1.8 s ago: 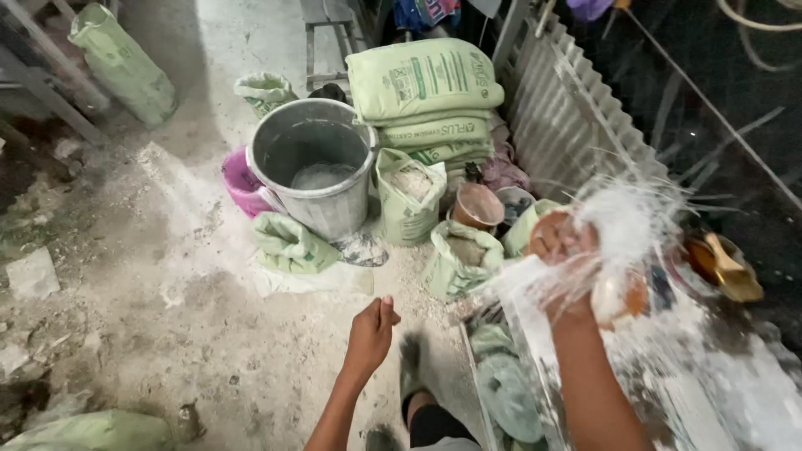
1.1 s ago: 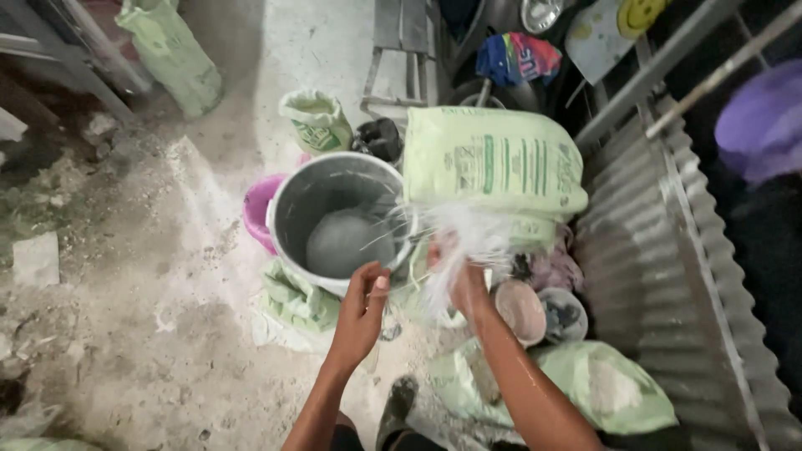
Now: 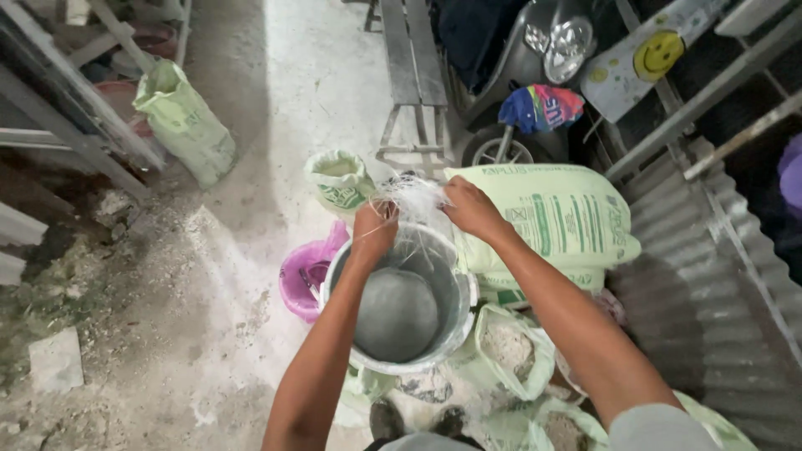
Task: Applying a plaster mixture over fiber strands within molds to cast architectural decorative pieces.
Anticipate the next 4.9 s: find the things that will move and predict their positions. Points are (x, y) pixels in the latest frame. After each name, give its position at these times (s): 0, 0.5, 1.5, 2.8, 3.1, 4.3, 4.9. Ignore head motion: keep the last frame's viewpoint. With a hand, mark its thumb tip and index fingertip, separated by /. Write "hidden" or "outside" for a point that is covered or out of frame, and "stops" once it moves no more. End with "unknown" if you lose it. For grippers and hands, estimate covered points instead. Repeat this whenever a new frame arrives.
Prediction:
bundle of white fiber strands: (411, 200) (429, 203) (435, 213) (436, 233) hidden hidden hidden
left hand: (392, 207)/(390, 211) (409, 200)/(416, 195) (422, 187)/(425, 170) (433, 207)/(434, 190) (434, 220)/(422, 194) outside/(580, 426) outside
right hand: (441, 197)/(448, 185) (445, 195)/(450, 186) (465, 188)/(467, 180) (449, 229)/(442, 212) (452, 238)/(448, 229) (537, 439)/(516, 400) outside

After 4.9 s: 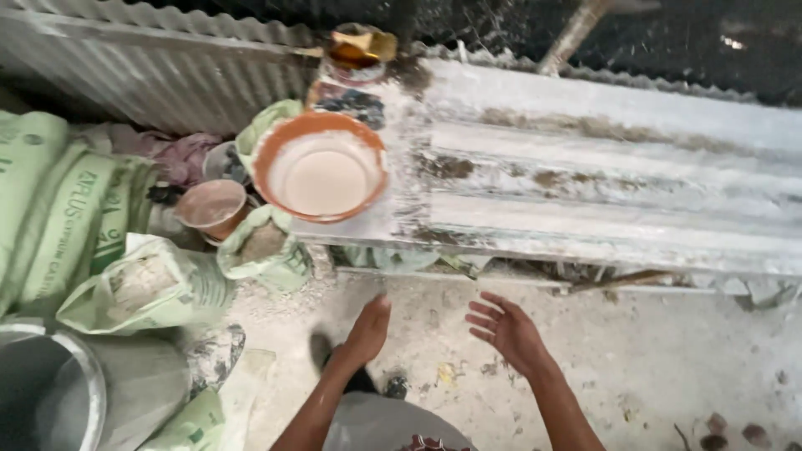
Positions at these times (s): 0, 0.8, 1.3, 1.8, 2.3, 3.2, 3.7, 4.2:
small white plastic scoop: hidden (368, 170) (387, 114) (414, 46) (317, 174) (341, 116) (449, 104) (440, 123)
left hand: (385, 304)/(383, 294) (376, 181)/(364, 191) (389, 134)/(374, 136) (406, 54)/(386, 52) (330, 191)/(322, 168) (327, 127)/(321, 123) (431, 102)/(430, 106) (430, 119)/(422, 117)
right hand: (503, 298)/(480, 295) (684, 251)/(660, 243) (650, 176)/(632, 174) (579, 162)/(565, 162) (543, 172)/(531, 171) (577, 178)/(568, 177) (601, 198)/(592, 194) (589, 199)/(582, 195)

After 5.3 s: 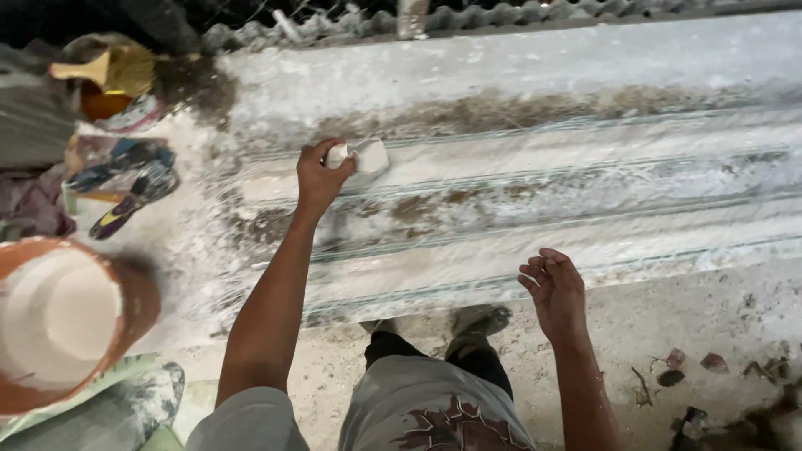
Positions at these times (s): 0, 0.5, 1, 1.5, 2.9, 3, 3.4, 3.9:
small white plastic scoop: (361, 157) (522, 134) (702, 108) outside outside outside outside outside
left hand: (354, 157)/(343, 140) (516, 135)/(504, 115) (696, 113)/(693, 91) outside outside outside outside outside
right hand: (553, 261)/(545, 253) (752, 254)/(739, 248) outside outside outside outside outside outside

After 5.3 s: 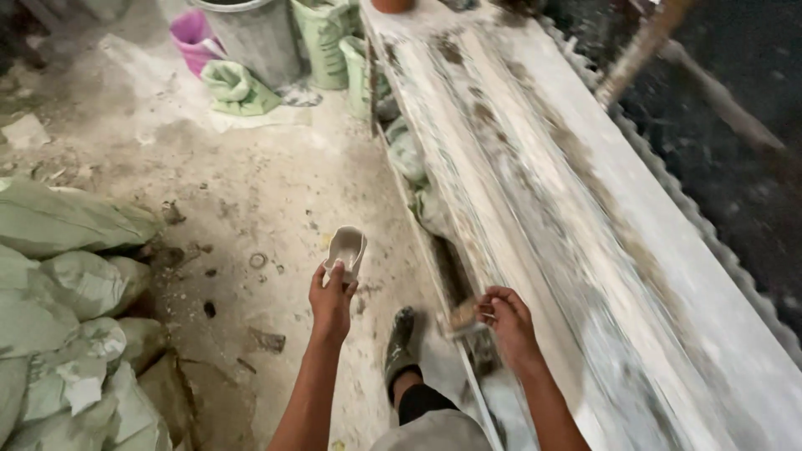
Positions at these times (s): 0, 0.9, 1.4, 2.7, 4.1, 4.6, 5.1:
small white plastic scoop: (346, 252) (348, 14) outside outside (427, 43) (427, 43) (442, 65)
left hand: (337, 265)/(332, 259) (335, 23)/(334, 28) outside outside (419, 31)/(423, 34) (420, 34)/(426, 33) (439, 58)/(447, 53)
right hand: (497, 300)/(488, 293) (452, 98)/(448, 96) (443, 54)/(443, 52) (452, 88)/(455, 87) (441, 153)/(445, 150) (430, 149)/(435, 149) (426, 171)/(433, 171)

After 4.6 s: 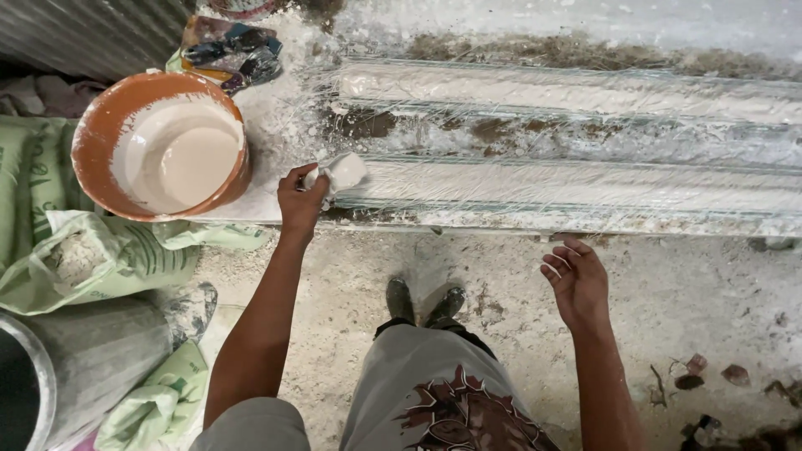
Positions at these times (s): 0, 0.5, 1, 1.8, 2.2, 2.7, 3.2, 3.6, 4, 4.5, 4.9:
small white plastic scoop: (341, 173) (398, 170) (525, 162) (790, 165) outside outside outside outside outside outside outside
left hand: (324, 178)/(317, 166) (389, 169)/(379, 154) (520, 159)/(508, 141) (787, 167)/(782, 147) outside outside outside outside outside outside outside
right hand: (576, 251)/(569, 241) (613, 269)/(609, 259) (737, 290)/(725, 282) outside outside outside outside outside outside outside outside

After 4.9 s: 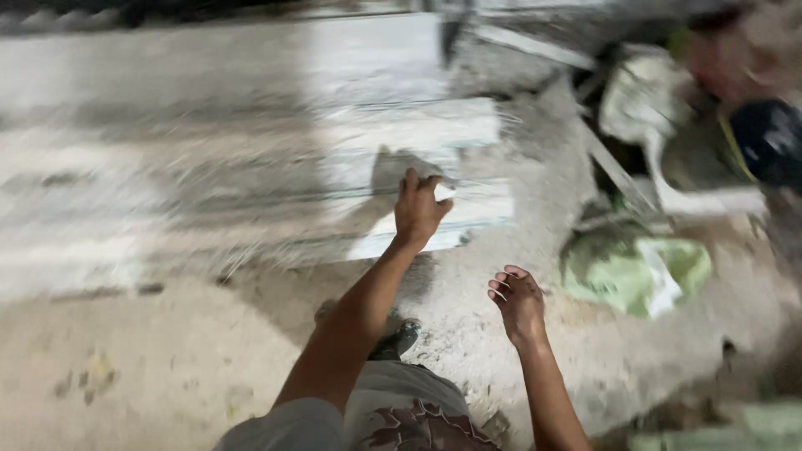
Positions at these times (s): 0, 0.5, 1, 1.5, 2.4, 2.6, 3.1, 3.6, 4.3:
small white plastic scoop: (439, 188) (205, 214) outside outside outside outside outside outside outside
left hand: (446, 201)/(438, 179) (242, 225)/(214, 204) (44, 266)/(5, 244) outside outside outside outside outside outside
right hand: (514, 273)/(508, 270) (395, 247)/(392, 243) (205, 268)/(207, 262) (35, 232)/(36, 226) outside outside outside outside outside

